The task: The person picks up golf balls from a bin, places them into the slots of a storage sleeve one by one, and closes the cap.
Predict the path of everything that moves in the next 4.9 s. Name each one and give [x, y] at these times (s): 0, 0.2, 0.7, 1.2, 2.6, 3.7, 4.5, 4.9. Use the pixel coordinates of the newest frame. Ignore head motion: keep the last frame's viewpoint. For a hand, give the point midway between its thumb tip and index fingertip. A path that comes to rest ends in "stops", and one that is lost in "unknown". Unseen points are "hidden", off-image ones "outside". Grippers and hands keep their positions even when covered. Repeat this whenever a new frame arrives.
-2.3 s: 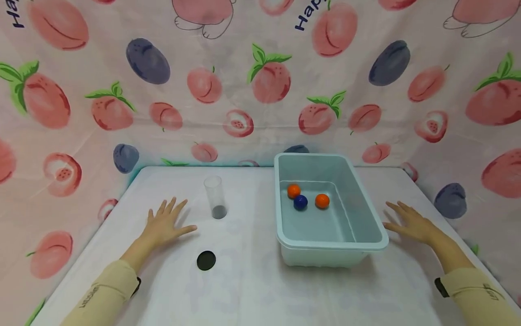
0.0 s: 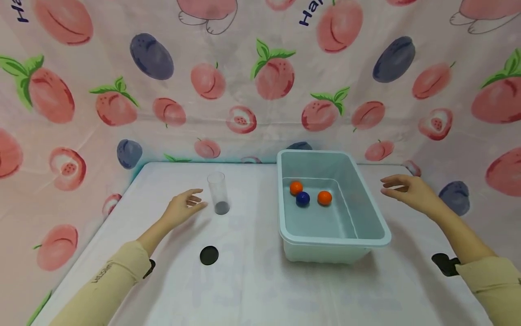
left hand: [206, 196] [208, 193] [212, 187] [216, 184] [221, 186] [221, 186] [223, 187] [230, 185]
right hand: [382, 186] [379, 182] [360, 173] [338, 170] [305, 177] [301, 195] [303, 195] [305, 188]

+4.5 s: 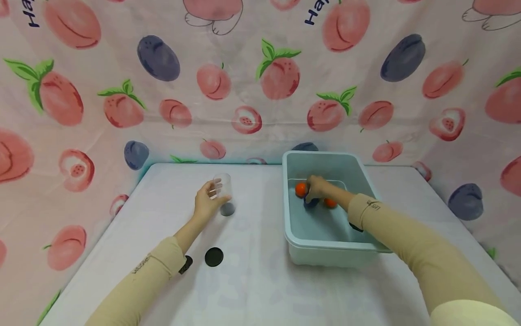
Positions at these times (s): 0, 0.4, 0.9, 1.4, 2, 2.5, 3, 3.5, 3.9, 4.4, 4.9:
clear plastic tube sleeve: [225, 195] [231, 195] [239, 192] [245, 188] [253, 187] [260, 188] [262, 191] [264, 192] [263, 191] [261, 192] [258, 193]
blue golf ball: [310, 201] [313, 193] [313, 188] [310, 177] [304, 167] [293, 171] [285, 174] [251, 207] [252, 206] [251, 206] [248, 208]
left hand: [228, 189] [235, 186] [244, 183] [251, 178] [259, 177] [266, 182] [270, 185] [272, 186] [270, 185] [269, 184] [266, 185]
right hand: [309, 196] [311, 190] [311, 185] [310, 173] [306, 163] [297, 164] [289, 166] [290, 166] [296, 167] [298, 169] [300, 174]

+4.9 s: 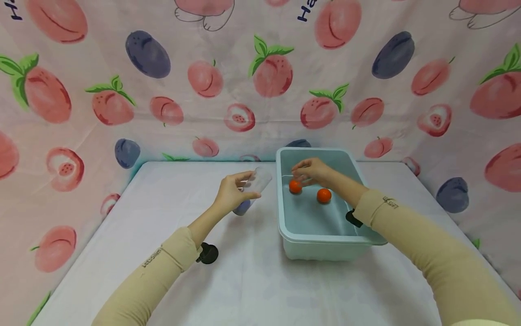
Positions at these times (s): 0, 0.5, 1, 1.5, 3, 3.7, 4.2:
clear plastic tube sleeve: [252, 191] [248, 193] [240, 195] [238, 197] [243, 197] [247, 199] [249, 195]
blue golf ball: [242, 206] [238, 208] [230, 210] [229, 212] [234, 212] [237, 213] [239, 210]
orange golf ball: [296, 187] [296, 187] [296, 187] [296, 187] [295, 190] [301, 183] [299, 174]
left hand: [260, 183] [255, 184] [248, 186] [245, 187] [251, 188] [254, 190] [255, 187]
right hand: [294, 171] [295, 175] [298, 179] [297, 183] [293, 188] [300, 182] [299, 172]

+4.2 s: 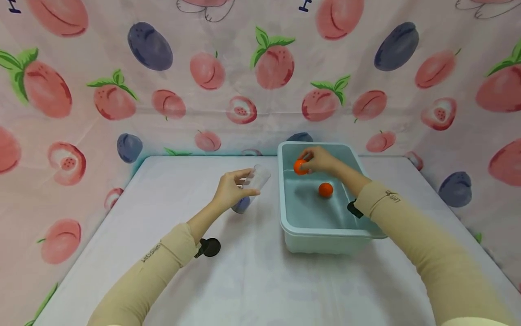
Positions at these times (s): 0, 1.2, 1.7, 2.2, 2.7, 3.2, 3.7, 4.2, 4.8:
clear plastic tube sleeve: [252, 188] [259, 184] [262, 182] [262, 182] [263, 184] [262, 185] [261, 187] stops
blue golf ball: [242, 203] [249, 198] [252, 196] [252, 197] [253, 199] [253, 200] stops
orange golf ball: [301, 167] [291, 162] [287, 164] [284, 164] [261, 185] [261, 186] stops
left hand: [258, 180] [266, 176] stops
right hand: [301, 165] [292, 157] [288, 160] [285, 160] [286, 157] [294, 156] [297, 159] [305, 161] [314, 170]

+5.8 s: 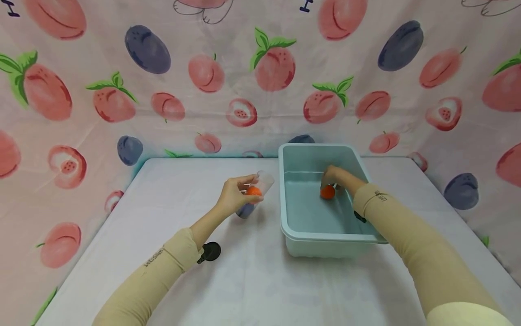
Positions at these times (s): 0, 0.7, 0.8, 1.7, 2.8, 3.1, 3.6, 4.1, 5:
orange golf ball: [327, 192] [327, 191] [326, 190] [323, 179] [308, 165] [302, 163] [292, 166] [278, 169] [253, 187]
right hand: [324, 184] [323, 189] [323, 188] [318, 177] [307, 160] [301, 158] [292, 160] [281, 161] [275, 172]

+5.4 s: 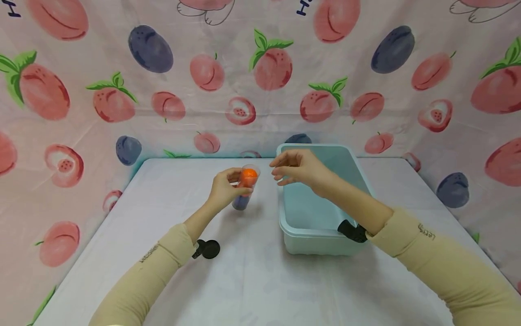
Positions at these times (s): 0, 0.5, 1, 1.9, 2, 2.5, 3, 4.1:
clear plastic tube sleeve: [246, 187] [233, 185] [221, 186] [200, 190] [199, 191] [194, 193] stops
blue golf ball: [241, 200] [230, 199] [219, 199] [201, 203] [201, 203] stops
orange golf ball: [246, 187] [232, 186] [221, 185] [200, 190] [199, 190] [194, 193] stops
orange golf ball: [249, 176] [235, 174] [222, 175] [199, 180] [197, 181] [192, 184] stops
left hand: [251, 180] [238, 178] [224, 178] [202, 182] [200, 183] [195, 187] [195, 190] [191, 188]
right hand: [274, 169] [259, 180] [233, 197] [206, 223] [205, 224] [206, 233] [206, 234] [203, 240]

